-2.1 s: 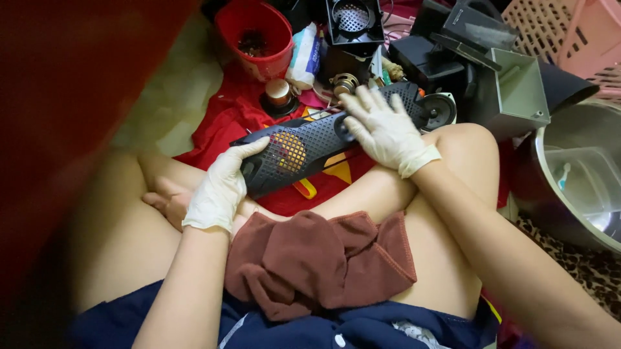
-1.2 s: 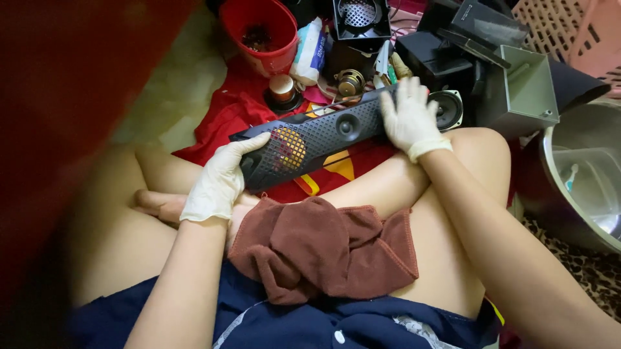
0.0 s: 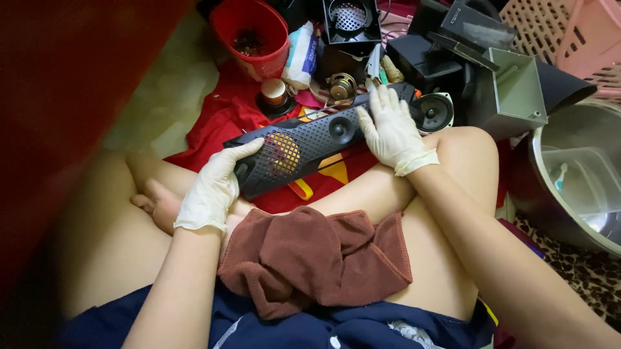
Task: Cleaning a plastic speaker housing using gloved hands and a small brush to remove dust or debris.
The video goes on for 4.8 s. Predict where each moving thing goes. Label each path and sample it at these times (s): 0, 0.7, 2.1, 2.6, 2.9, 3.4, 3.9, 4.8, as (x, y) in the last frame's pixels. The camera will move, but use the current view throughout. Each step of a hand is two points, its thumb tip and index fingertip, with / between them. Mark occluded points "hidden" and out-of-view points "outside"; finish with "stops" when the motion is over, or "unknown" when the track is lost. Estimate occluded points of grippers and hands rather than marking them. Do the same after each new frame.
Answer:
right hand: (358, 108)/(372, 87) (353, 111)/(359, 89) (364, 101)/(384, 84) (365, 104)/(387, 86) (358, 111)/(376, 92) (360, 108)/(373, 90) (363, 109)/(381, 89) (361, 100)/(383, 82)

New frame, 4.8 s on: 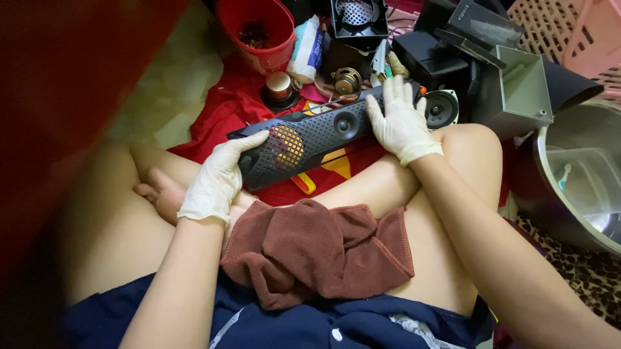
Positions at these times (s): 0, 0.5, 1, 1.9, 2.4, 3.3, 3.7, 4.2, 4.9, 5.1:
left hand: (278, 134)/(262, 137) (279, 133)/(263, 136) (278, 132)/(263, 136) (278, 133)/(264, 138) (279, 134)/(266, 137) (279, 133)/(265, 138) (280, 131)/(265, 138) (262, 124)/(266, 131) (256, 116)/(259, 124) (256, 116)/(259, 125)
right hand: (367, 96)/(389, 79) (366, 107)/(376, 83) (366, 107)/(368, 86) (372, 103)/(386, 84) (374, 96)/(402, 80) (375, 91)/(390, 83) (375, 92)/(389, 86) (376, 91)/(398, 83) (362, 100)/(383, 78) (369, 93)/(375, 78)

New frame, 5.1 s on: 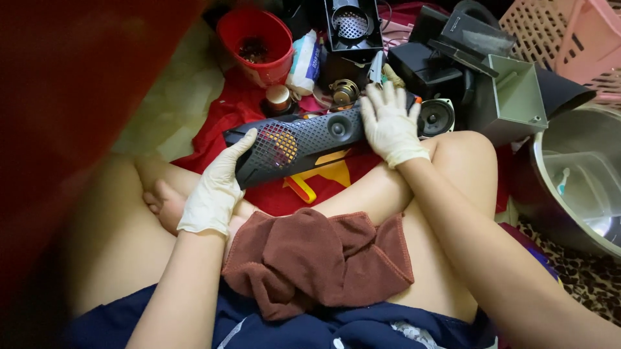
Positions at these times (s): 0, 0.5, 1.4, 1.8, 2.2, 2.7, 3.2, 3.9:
right hand: (363, 102)/(368, 87) (355, 104)/(361, 89) (357, 105)/(360, 89) (357, 101)/(378, 77) (360, 102)/(384, 83) stops

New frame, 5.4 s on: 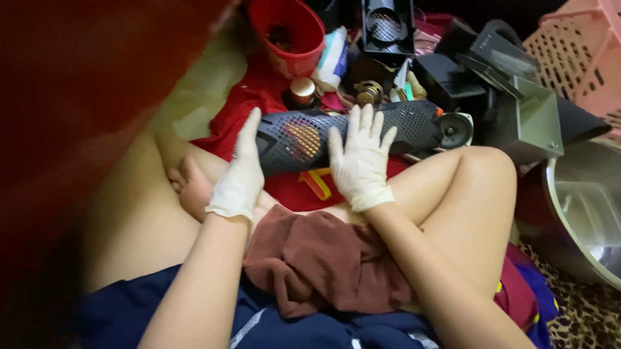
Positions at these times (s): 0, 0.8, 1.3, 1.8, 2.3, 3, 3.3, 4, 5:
long black perforated speaker housing: (347, 134) (337, 129) (344, 127) (343, 120) (337, 124) (336, 121) (338, 124) stops
small dark green scrubbing pad: hidden hidden (367, 113) (340, 126) (318, 132) (328, 126) (320, 141) (319, 141) (341, 115)
left hand: (252, 114)/(274, 119) (280, 104)/(276, 120) (286, 104)/(283, 119) (293, 103)/(282, 110) (295, 108)/(279, 111) (280, 106)/(270, 113) (257, 110)/(256, 127) (269, 97)/(269, 116) (258, 110)/(248, 134)
right hand: (329, 132)/(354, 109) (351, 126)/(349, 104) (348, 131)/(344, 112) (326, 128)/(343, 97) (310, 126)/(306, 124) (314, 130)/(315, 119) (311, 134)/(308, 130) (306, 133)/(306, 129) (328, 115)/(330, 97)

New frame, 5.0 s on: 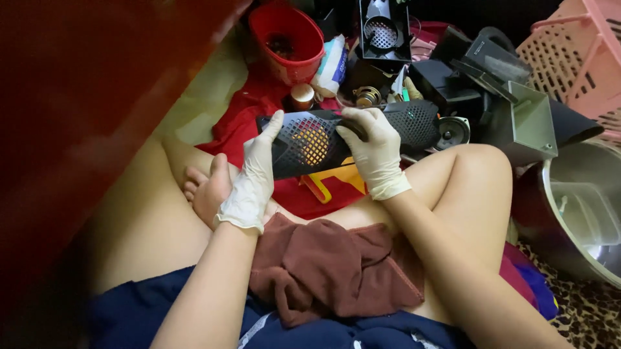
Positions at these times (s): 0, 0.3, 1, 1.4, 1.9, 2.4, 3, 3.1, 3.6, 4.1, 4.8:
small dark green scrubbing pad: (352, 128) (354, 137) (336, 128) (325, 122) hidden hidden hidden hidden hidden hidden hidden
left hand: (271, 124)/(259, 146) (283, 113)/(283, 128) (272, 129)/(243, 165) (287, 120)/(283, 132) (286, 123)/(284, 134) (285, 120)/(279, 133) (263, 134)/(247, 152) (284, 137)/(247, 159) (277, 131)/(264, 173) (268, 130)/(259, 183) (283, 114)/(283, 130)
right hand: (339, 128)/(342, 110) (338, 132)/(337, 124) (341, 122)/(340, 115) (320, 122)/(322, 126) (293, 145)/(289, 126) (328, 118)/(329, 106) (277, 157)/(277, 148) (288, 149)/(287, 144) (309, 130)/(308, 120) (306, 138)/(307, 119) (296, 149)/(296, 137)

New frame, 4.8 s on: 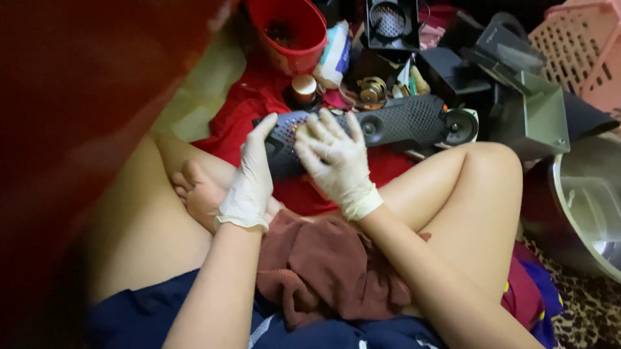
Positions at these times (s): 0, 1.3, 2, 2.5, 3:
left hand: (280, 109)/(281, 125) (263, 134)/(241, 168) (247, 118)/(265, 121) (250, 111)/(256, 115) (244, 110)/(260, 111)
right hand: (295, 146)/(294, 133) (284, 144)/(279, 123) (268, 183)/(258, 161) (318, 136)/(328, 104) (283, 168)/(281, 123)

